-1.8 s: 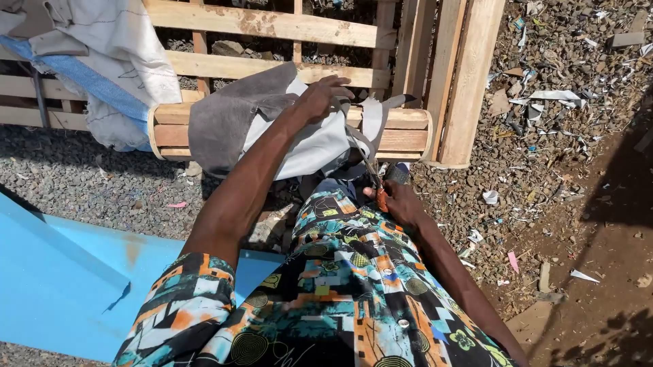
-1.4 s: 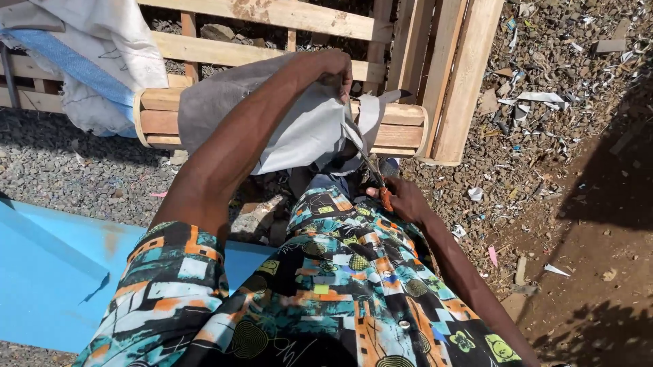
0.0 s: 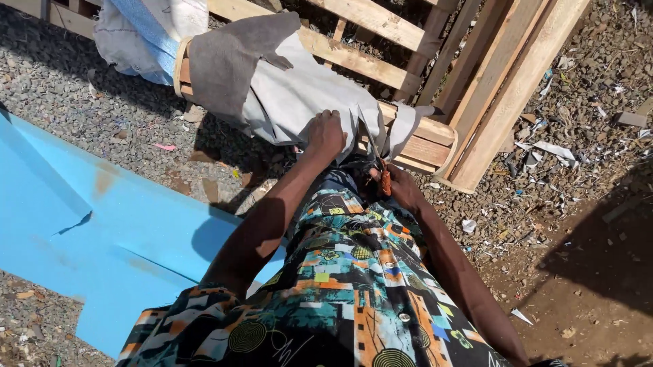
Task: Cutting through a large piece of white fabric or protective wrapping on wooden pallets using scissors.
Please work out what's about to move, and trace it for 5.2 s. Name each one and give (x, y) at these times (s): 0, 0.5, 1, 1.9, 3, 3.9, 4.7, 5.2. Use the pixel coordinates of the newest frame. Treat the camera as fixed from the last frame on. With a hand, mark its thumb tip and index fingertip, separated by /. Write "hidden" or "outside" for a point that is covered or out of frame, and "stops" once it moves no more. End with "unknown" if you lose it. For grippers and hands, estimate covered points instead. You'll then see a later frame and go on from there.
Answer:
scissors with orange-wrapped handle: (379, 160) (387, 154) (382, 158) (367, 145) (370, 129) (370, 110) (354, 85) (354, 78)
white and grey fabric piece: (286, 87) (288, 90) (294, 99) (290, 105) (295, 102) (290, 102) stops
left hand: (345, 130)/(337, 121) (360, 121)/(349, 116) (377, 136)/(362, 136) (361, 158)/(359, 160) (357, 180)/(350, 185) (360, 182)/(348, 173) (334, 181)/(336, 187) (334, 187)/(334, 187)
right hand: (371, 174)/(381, 188) (387, 172)/(393, 188) (380, 175)/(392, 190) (364, 171)/(370, 179) (371, 152)/(376, 166) (375, 131)/(377, 145) (364, 105)/(366, 120) (363, 98)/(371, 115)

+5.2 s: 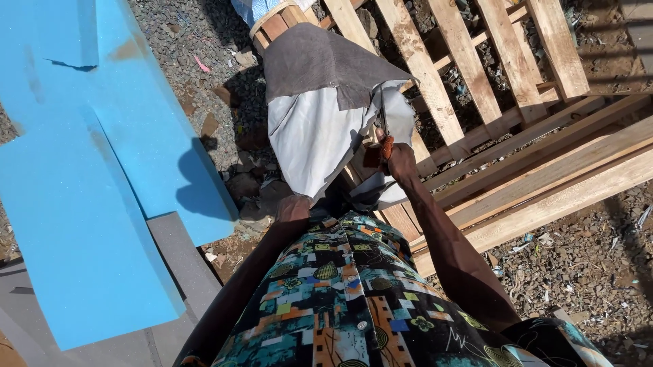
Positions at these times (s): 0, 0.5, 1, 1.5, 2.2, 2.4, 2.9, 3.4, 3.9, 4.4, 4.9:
scissors with orange-wrapped handle: (385, 128) (390, 131) (411, 179) (393, 194) (382, 200) (389, 204) (414, 198) (414, 207) (411, 206) (402, 200) (401, 194)
white and grey fabric piece: (324, 105) (327, 102) (345, 115) (350, 94) (335, 106) (336, 107) (347, 113) (348, 116) stops
left hand: (308, 199)/(307, 199) (308, 178)/(295, 193) (345, 84)/(359, 78) (360, 24)/(348, 29) (391, 162)/(392, 154) (390, 167)/(389, 166) (405, 154)/(404, 158) (400, 160)/(403, 165) (395, 177)/(382, 172) (392, 177)/(384, 180) (377, 187)/(366, 181)
right hand: (381, 148)/(377, 165) (378, 141)/(381, 165) (401, 196)/(398, 212) (384, 211)/(381, 238) (376, 214)/(368, 240) (388, 218)/(376, 237) (417, 211)/(409, 231) (419, 217)/(401, 240) (405, 213)/(400, 242) (405, 205)/(392, 229) (407, 202)/(394, 225)

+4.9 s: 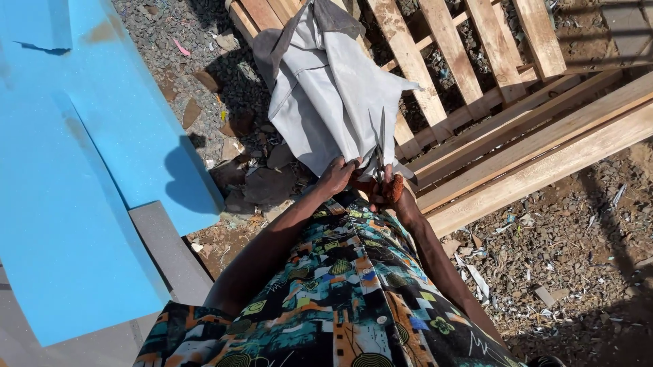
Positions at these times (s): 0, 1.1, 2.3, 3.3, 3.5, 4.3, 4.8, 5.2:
scissors with orange-wrapped handle: (382, 159) (392, 148) (394, 133) (463, 119) (443, 138) (401, 158) (363, 162) (351, 170)
white and grey fabric piece: (332, 92) (332, 96) (329, 104) (330, 84) (334, 58) (324, 100) (330, 119) (321, 115)
left hand: (360, 162)/(350, 158) (352, 168)/(338, 161) (337, 170)/(329, 176) (402, 91)/(397, 95) (425, 15)/(439, 4) (298, 151)/(266, 134) (316, 151)/(318, 157) (305, 144)/(293, 126)
right hand: (387, 166)/(375, 192) (391, 156)/(385, 178) (398, 130)/(391, 159) (428, 127)/(432, 137) (412, 148)/(411, 154) (373, 169)/(382, 177) (336, 178)/(351, 184) (354, 191)/(336, 191)

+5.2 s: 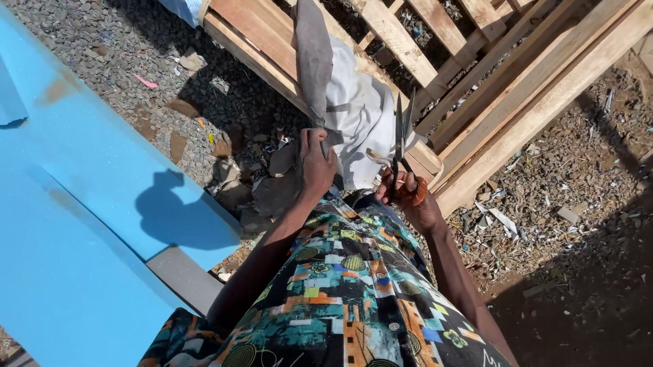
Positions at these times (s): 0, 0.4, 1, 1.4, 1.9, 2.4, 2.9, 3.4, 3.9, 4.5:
scissors with orange-wrapped handle: (399, 153) (414, 177) (427, 202) (422, 211) (422, 194) (409, 188) (497, 152) (497, 150) (431, 196) (435, 222)
white and grey fabric piece: (347, 107) (363, 122) (373, 146) (352, 119) (369, 133) (364, 133) (392, 97) (378, 65) (342, 116) (348, 131)
left hand: (331, 141)/(313, 127) (377, 179)/(379, 176) (405, 216)/(405, 226) (342, 177)/(326, 180) (352, 182)/(345, 169) (342, 180)/(324, 147) (319, 16)/(322, 28) (268, 30)/(275, 33) (300, 141)/(296, 128) (371, 199)/(368, 204)
right hand: (410, 172)/(387, 178) (409, 201)/(400, 203) (407, 226)/(414, 226) (405, 232)/(414, 237) (408, 204)/(397, 229) (381, 206)/(386, 209) (464, 156)/(460, 163) (461, 155)/(468, 158) (414, 204)/(408, 205) (414, 234)/(416, 241)

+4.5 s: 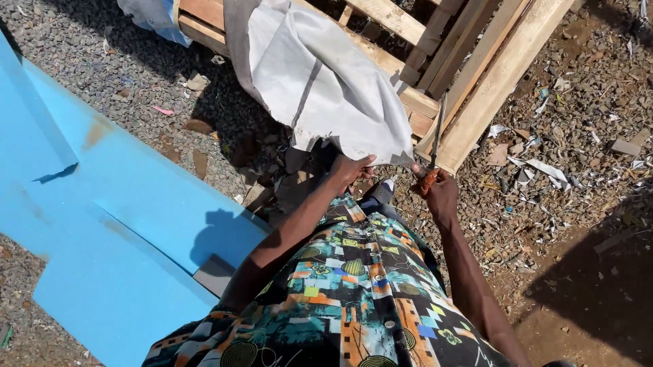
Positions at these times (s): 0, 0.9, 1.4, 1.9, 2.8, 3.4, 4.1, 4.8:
scissors with orange-wrapped handle: (435, 153) (411, 192) (403, 184) (402, 175) (396, 175) (391, 161) (386, 152) (388, 142)
white and grey fabric piece: (321, 82) (341, 92) (339, 92) (337, 91) (336, 94) (337, 96) (331, 92) (340, 97)
left hand: (375, 157)/(375, 165) (392, 169)/(384, 166) (392, 177)/(385, 173) (388, 179)/(386, 178) (377, 185)/(372, 190) (377, 198)/(371, 199) (370, 198)/(366, 194) (367, 212)/(363, 211)
right hand: (414, 169)/(421, 180) (411, 213)/(411, 227) (407, 200)/(412, 225) (405, 192)/(406, 213) (396, 188)/(401, 216) (393, 174)/(395, 197) (387, 174)/(389, 185) (388, 160)/(390, 181)

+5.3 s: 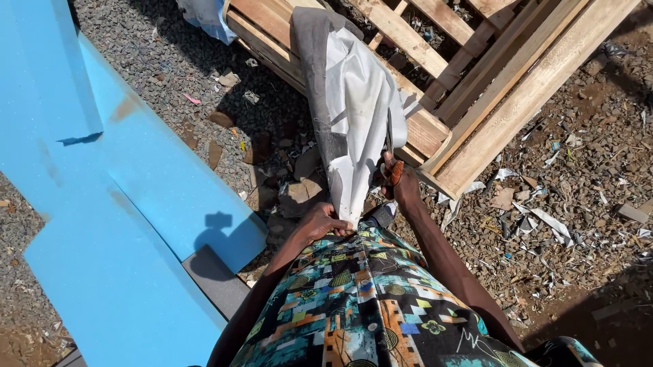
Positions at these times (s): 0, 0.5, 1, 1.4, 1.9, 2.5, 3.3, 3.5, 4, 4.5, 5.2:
scissors with orange-wrapped handle: (390, 149) (387, 148) (383, 154) (381, 149) (375, 140) (378, 139) (376, 139) (376, 138) (376, 136) (374, 128) (365, 128)
white and grey fabric piece: (352, 107) (349, 111) (345, 115) (340, 117) (335, 114) (331, 115) (333, 127) (333, 129) (332, 130) (332, 124) (345, 99)
left hand: (351, 228)/(347, 223) (338, 233)/(333, 229) (328, 244)/(329, 238) (313, 247)/(317, 241) (302, 251)/(304, 242) (288, 250)/(289, 247) (283, 273)/(278, 272) (280, 281)/(274, 279) (281, 287)/(270, 283) (272, 273)/(261, 271) (281, 179)/(276, 186)
right hand: (391, 159)/(390, 182) (389, 166)/(386, 184) (384, 175)/(378, 185) (381, 163)/(382, 185) (376, 155)/(377, 178) (380, 157)/(379, 173) (370, 144)/(367, 171) (371, 158)/(369, 175) (361, 163)/(368, 172) (366, 132)/(363, 161) (348, 141)/(357, 157)

